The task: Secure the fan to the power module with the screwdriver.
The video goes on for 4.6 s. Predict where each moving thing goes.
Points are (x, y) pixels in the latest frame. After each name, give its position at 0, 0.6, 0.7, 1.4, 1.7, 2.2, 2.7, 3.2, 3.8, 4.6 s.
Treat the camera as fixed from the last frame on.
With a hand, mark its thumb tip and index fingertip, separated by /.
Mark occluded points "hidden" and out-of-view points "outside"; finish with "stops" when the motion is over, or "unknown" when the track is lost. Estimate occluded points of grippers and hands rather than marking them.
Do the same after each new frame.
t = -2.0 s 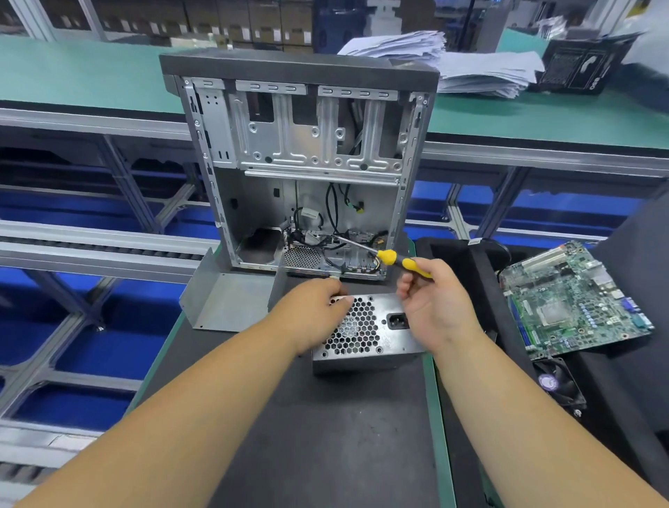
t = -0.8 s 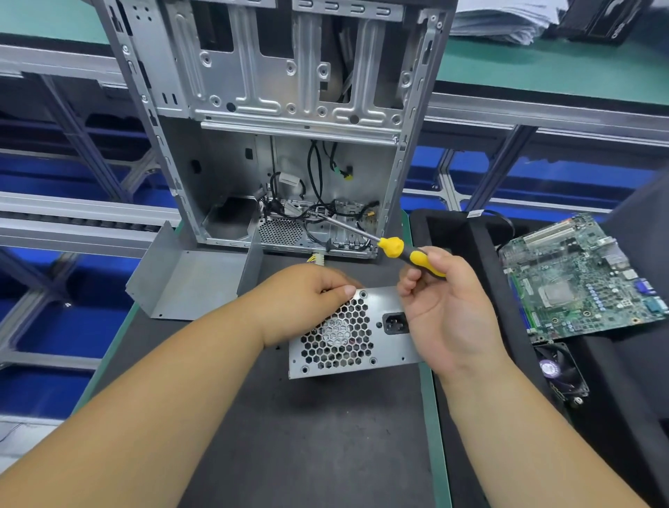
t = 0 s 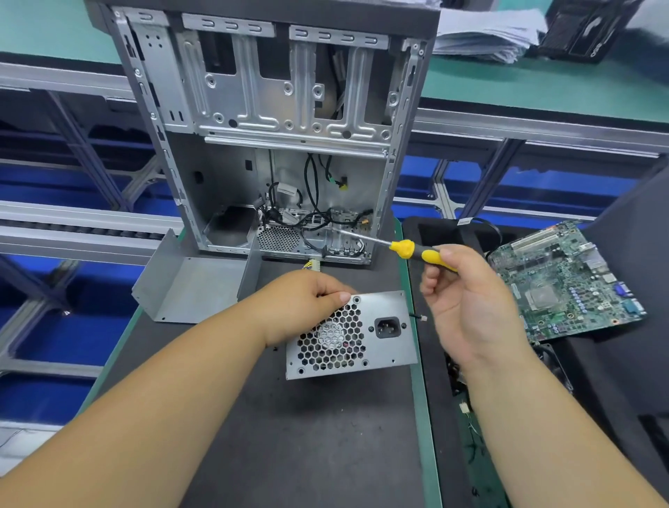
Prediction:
yellow and black screwdriver: (408, 249) (425, 282) (422, 286) (390, 295) (385, 281) (376, 281) (377, 274) (370, 275) (385, 280) (384, 272)
small black screw: (332, 229) (361, 302) (358, 306) (355, 307) (354, 307) (351, 308) (350, 311) (348, 315) (350, 315) (351, 308)
left hand: (348, 295)/(361, 297) (350, 294)/(359, 301) (350, 295)/(355, 307) (351, 292)/(362, 296) (348, 290)/(343, 308) (348, 290)/(337, 309) (349, 288)/(352, 300) (347, 287)/(338, 315) (351, 291)/(357, 299) (349, 290)/(353, 297)
right hand: (438, 251)/(436, 249) (453, 274)/(454, 272) (451, 278)/(451, 275) (406, 292)/(390, 290) (360, 228)/(423, 251) (375, 248)/(383, 228) (382, 249)/(385, 237) (370, 254)/(376, 237) (384, 240)/(405, 245) (408, 215)/(429, 243)

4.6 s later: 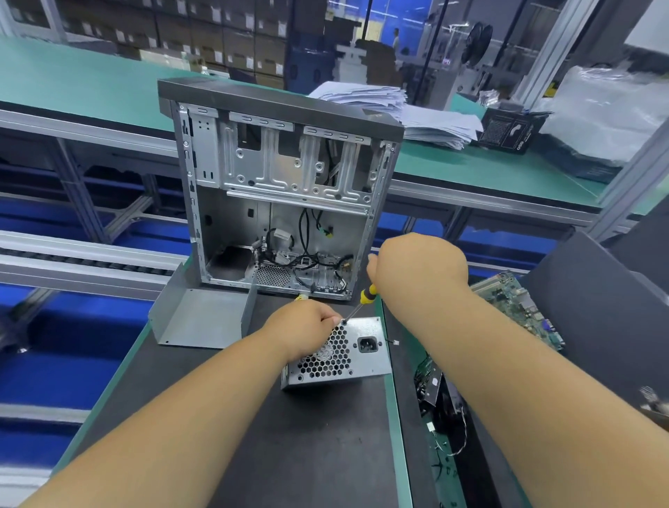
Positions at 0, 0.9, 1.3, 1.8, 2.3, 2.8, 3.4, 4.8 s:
left hand: (337, 315)/(340, 322) (336, 315)/(315, 333) (336, 314)/(316, 334) (335, 313)/(317, 332) (333, 308)/(326, 319) stops
right hand: (384, 257)/(398, 275) (357, 277)/(364, 270) (379, 257)/(391, 275) (367, 256)/(389, 270) (357, 244)/(379, 257) (369, 282)/(382, 282) (362, 272)/(380, 265) (351, 255)/(374, 259)

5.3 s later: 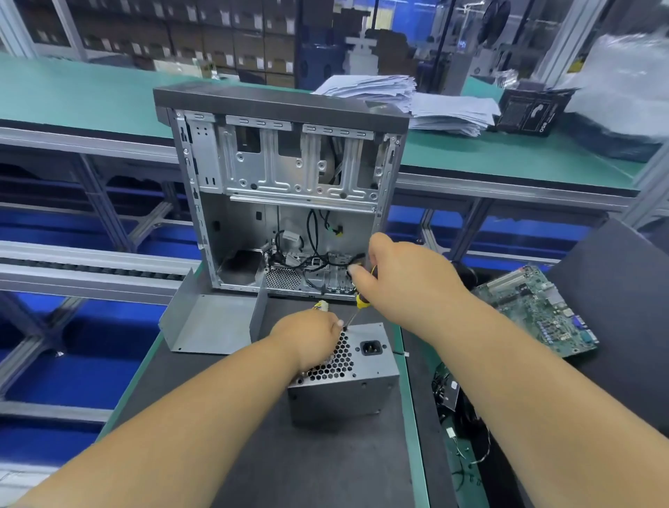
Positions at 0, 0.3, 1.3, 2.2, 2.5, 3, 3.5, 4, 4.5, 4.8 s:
yellow and black screwdriver: (362, 300) (353, 294) (359, 299) (370, 275) (349, 272) (348, 278) (389, 294) (385, 306) stops
silver power supply module with fan grille: (345, 366) (343, 365) (346, 369) (346, 372) (346, 372) (346, 372) (347, 369) (348, 383) stops
small black screw: hidden hidden hidden (340, 305) (315, 297) (299, 302) (329, 291) stops
left hand: (340, 317)/(329, 334) (338, 315)/(329, 334) (354, 331)/(348, 333) (340, 314)/(341, 311) (314, 304)/(316, 301) (301, 309)/(309, 292) (336, 326)/(325, 347) (347, 344)/(339, 358) (347, 341)/(340, 352) (346, 340)/(340, 350)
right hand: (355, 263)/(378, 263) (351, 272)/(348, 269) (334, 269)/(364, 280) (385, 247)/(384, 248) (376, 256)/(368, 252) (370, 250)/(370, 262) (419, 284)/(414, 290) (414, 306)/(409, 307) stops

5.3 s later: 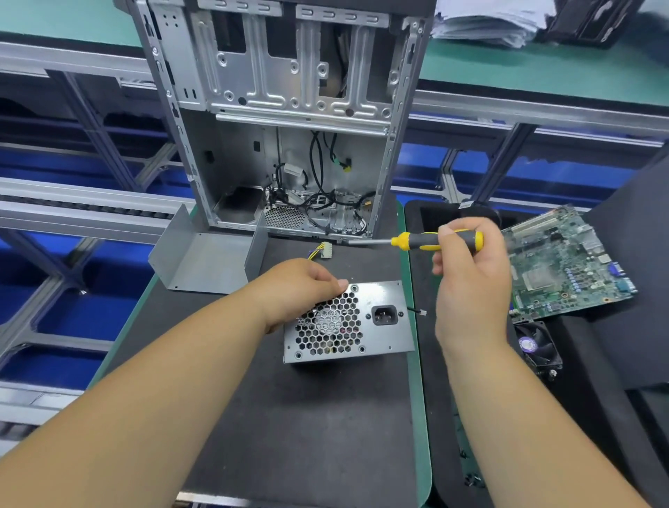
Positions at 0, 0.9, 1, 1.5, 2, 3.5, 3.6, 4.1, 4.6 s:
yellow and black screwdriver: (406, 241) (382, 259) (380, 259) (374, 261) (365, 260) (375, 258) (372, 258) (375, 257) (363, 257)
small black screw: (341, 243) (354, 288) (354, 288) (352, 290) (350, 290) (351, 287) (350, 287) (354, 295) (348, 288)
left hand: (347, 282)/(339, 293) (350, 281)/(339, 294) (349, 282)/(340, 294) (349, 280)/(339, 296) (347, 279)/(337, 295) (348, 278)/(331, 286) (348, 279)/(331, 288) (351, 286)/(334, 305) (347, 278)/(335, 294)
right hand: (444, 230)/(444, 234) (392, 231)/(397, 235) (391, 234)/(396, 236) (380, 239)/(388, 236) (339, 203)/(408, 225) (376, 188)/(425, 225) (364, 200)/(408, 207) (367, 175)/(424, 218) (353, 198)/(407, 227)

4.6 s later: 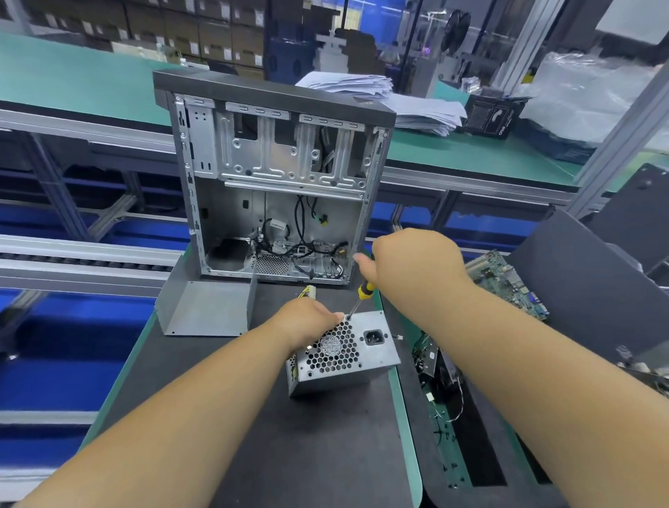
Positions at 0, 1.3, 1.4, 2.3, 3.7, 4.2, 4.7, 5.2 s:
yellow and black screwdriver: (366, 290) (368, 288) (365, 288) (366, 288) (341, 265) (275, 304) (290, 258) (337, 236)
small black screw: hidden hidden hidden hidden hidden (256, 322) (257, 275) (289, 250)
left hand: (341, 311)/(329, 327) (341, 311)/(325, 329) (342, 310)/(328, 329) (342, 311)/(318, 322) (309, 292)/(309, 300) (218, 300)/(226, 305) (230, 285)/(232, 287) (285, 252)/(288, 252)
right hand: (356, 248)/(396, 267) (366, 246)/(392, 265) (361, 262)/(370, 259) (364, 253)/(383, 256) (351, 248)/(354, 252) (279, 290)/(280, 292) (307, 242)/(303, 245) (365, 219)/(356, 221)

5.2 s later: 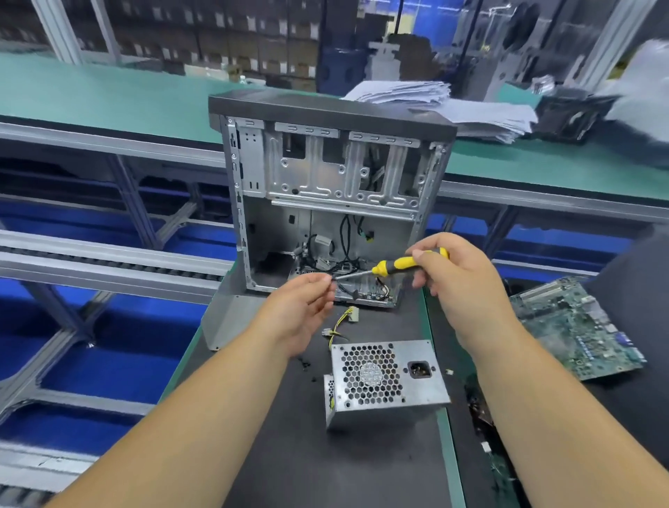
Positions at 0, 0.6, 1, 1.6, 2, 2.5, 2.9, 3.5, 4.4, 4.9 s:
yellow and black screwdriver: (386, 268) (500, 284) (534, 319) (467, 318) (415, 302) (403, 293) (365, 317) (356, 319) (350, 316) (351, 315)
small black screw: (332, 279) (423, 295) (453, 327) (397, 334) (346, 316) (344, 307) (331, 342) stops
left hand: (329, 279)/(331, 278) (403, 298)/(415, 288) (424, 324)/(439, 319) (390, 340)/(395, 327) (341, 323)/(344, 311) (335, 333)/(327, 289) (345, 362)/(347, 344) (347, 363)/(347, 342) (348, 348)/(338, 348) (348, 348)/(339, 346)
right hand: (419, 250)/(408, 252) (548, 265)/(539, 269) (579, 301)/(567, 304) (496, 296)/(504, 312) (445, 289)/(447, 292) (433, 281)/(432, 286) (380, 302)/(384, 306) (370, 306)/(374, 308) (340, 289)/(377, 297) (342, 266)/(379, 287)

